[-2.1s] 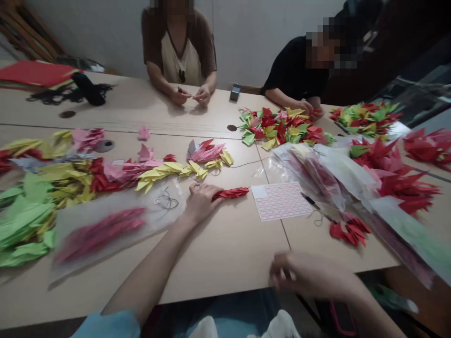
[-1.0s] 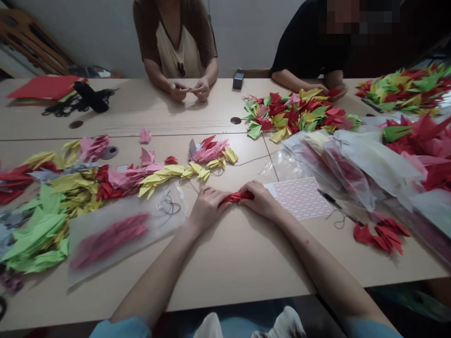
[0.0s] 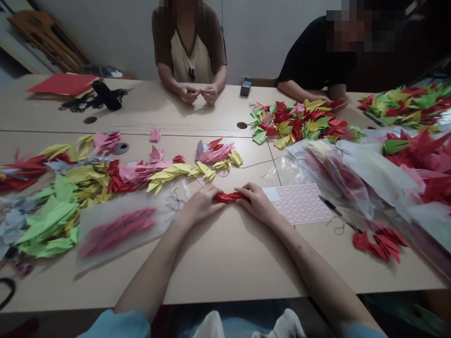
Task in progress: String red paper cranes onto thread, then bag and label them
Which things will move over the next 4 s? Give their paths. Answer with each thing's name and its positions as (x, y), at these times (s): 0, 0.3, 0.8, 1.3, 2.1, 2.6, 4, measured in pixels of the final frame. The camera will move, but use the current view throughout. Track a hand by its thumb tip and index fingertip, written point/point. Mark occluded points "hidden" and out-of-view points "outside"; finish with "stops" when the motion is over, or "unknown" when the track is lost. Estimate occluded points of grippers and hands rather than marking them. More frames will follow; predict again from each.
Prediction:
left hand: (223, 202)/(224, 196) (225, 198)/(226, 190) (227, 201)/(229, 196) (231, 204)/(232, 195) (230, 202)/(232, 197) stops
right hand: (237, 198)/(233, 191) (237, 201)/(232, 193) (236, 203)/(230, 189) (237, 201)/(235, 197) (239, 204)/(237, 197) (236, 203)/(236, 199) (242, 201)/(239, 200)

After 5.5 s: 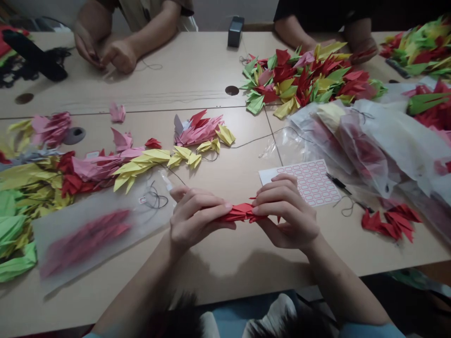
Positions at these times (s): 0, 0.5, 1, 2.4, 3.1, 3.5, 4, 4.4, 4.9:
string of red paper cranes: (242, 212) (235, 206) (236, 204) (234, 190) (237, 193) (237, 195) (239, 197) stops
left hand: (236, 222)/(230, 207) (235, 223)/(219, 193) (232, 213)/(222, 202) (226, 197)/(228, 191) (234, 199)/(239, 185) (234, 198)/(236, 192) (236, 199)/(234, 196) (237, 200)/(234, 195) (240, 203)/(233, 196)
right hand: (256, 212)/(254, 216) (255, 208)/(255, 206) (252, 207)/(247, 200) (248, 190)/(244, 186) (249, 191)/(244, 192) (244, 197)/(242, 197) (250, 199)/(246, 200) (252, 200)/(247, 202) (252, 200)/(243, 202)

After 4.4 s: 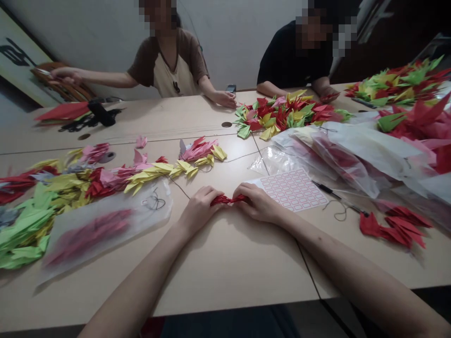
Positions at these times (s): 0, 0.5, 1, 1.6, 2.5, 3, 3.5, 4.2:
string of red paper cranes: (228, 200) (227, 200) (227, 200) (227, 199) (230, 201) (232, 200) (234, 211) (233, 213)
left hand: (226, 203)/(223, 198) (228, 205)/(222, 199) (227, 206)/(226, 197) (224, 201)/(222, 202) (216, 217)/(219, 190) (215, 207)/(220, 204) (218, 207)/(221, 210) (224, 222)/(228, 205)
right hand: (239, 202)/(234, 203) (238, 201)/(230, 203) (240, 200)/(228, 200) (241, 198)/(233, 199) (248, 200)/(239, 190) (241, 204)/(235, 198) (250, 208)/(244, 208) (238, 221)/(231, 211)

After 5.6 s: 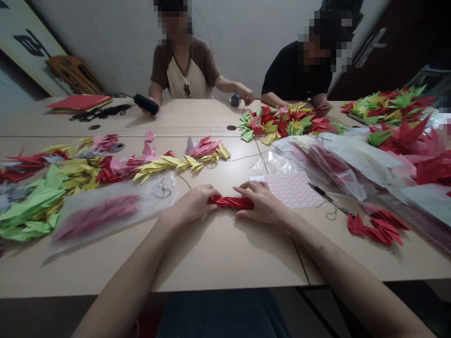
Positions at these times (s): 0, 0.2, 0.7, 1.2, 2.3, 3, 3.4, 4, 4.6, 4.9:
string of red paper cranes: (233, 202) (235, 201) (236, 201) (241, 201) (244, 199) (248, 201) (248, 205) (255, 203) (249, 205) (250, 205)
left hand: (218, 203)/(221, 201) (225, 203)/(227, 198) (226, 205)/(227, 204) (212, 203)/(215, 205) (212, 201)/(213, 206) unknown
right hand: (235, 213)/(231, 192) (233, 207)/(228, 198) (234, 203)/(234, 203) (233, 204)/(230, 201) (223, 205)/(220, 203) (225, 208)/(222, 205) (263, 202)/(256, 183) (259, 205)/(258, 203) (253, 205)/(254, 204) (252, 208)/(251, 204)

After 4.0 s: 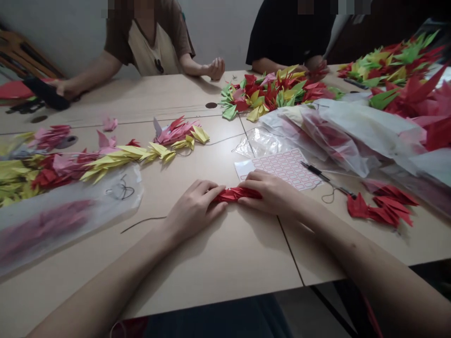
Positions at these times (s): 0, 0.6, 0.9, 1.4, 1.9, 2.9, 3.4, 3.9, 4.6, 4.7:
string of red paper cranes: (236, 194) (230, 197) (231, 197) (233, 196) (234, 196) (227, 200) (228, 202) (229, 199) stops
left hand: (224, 201)/(225, 189) (223, 205)/(222, 193) (224, 204)/(224, 193) (224, 203)/(226, 191) (222, 201)/(227, 188) (216, 212)/(218, 196) (220, 209)/(222, 200) (220, 208)/(222, 198) stops
right hand: (240, 197)/(240, 194) (234, 198)/(236, 196) (232, 202)/(232, 196) (249, 200)/(242, 193) (243, 199)/(235, 197) (240, 205)/(229, 190) (234, 205)/(228, 194) (240, 193)/(235, 191) stops

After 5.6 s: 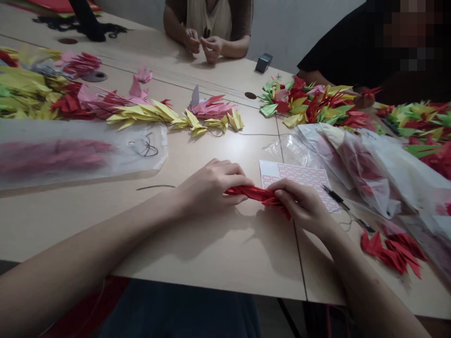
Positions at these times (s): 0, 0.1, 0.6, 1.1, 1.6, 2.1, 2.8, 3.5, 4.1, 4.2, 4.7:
string of red paper cranes: (258, 195) (258, 195) (265, 200) (261, 200) (266, 202) (253, 197) stops
left hand: (243, 193)/(251, 188) (245, 193)/(252, 188) (251, 197)/(258, 191) (249, 198)/(258, 192) (250, 200)/(261, 191) (244, 202)/(248, 195) (240, 201)/(247, 189) (247, 199)/(251, 188) (248, 194)/(252, 187) stops
right hand: (276, 190)/(267, 195) (275, 190)/(268, 196) (277, 193)/(271, 203) (275, 202)/(270, 206) (290, 196)/(282, 203) (267, 198)/(261, 190) (265, 203)/(256, 195) (263, 200)/(256, 191) (266, 199)/(261, 191) (266, 199)/(260, 192) (263, 200)/(256, 193)

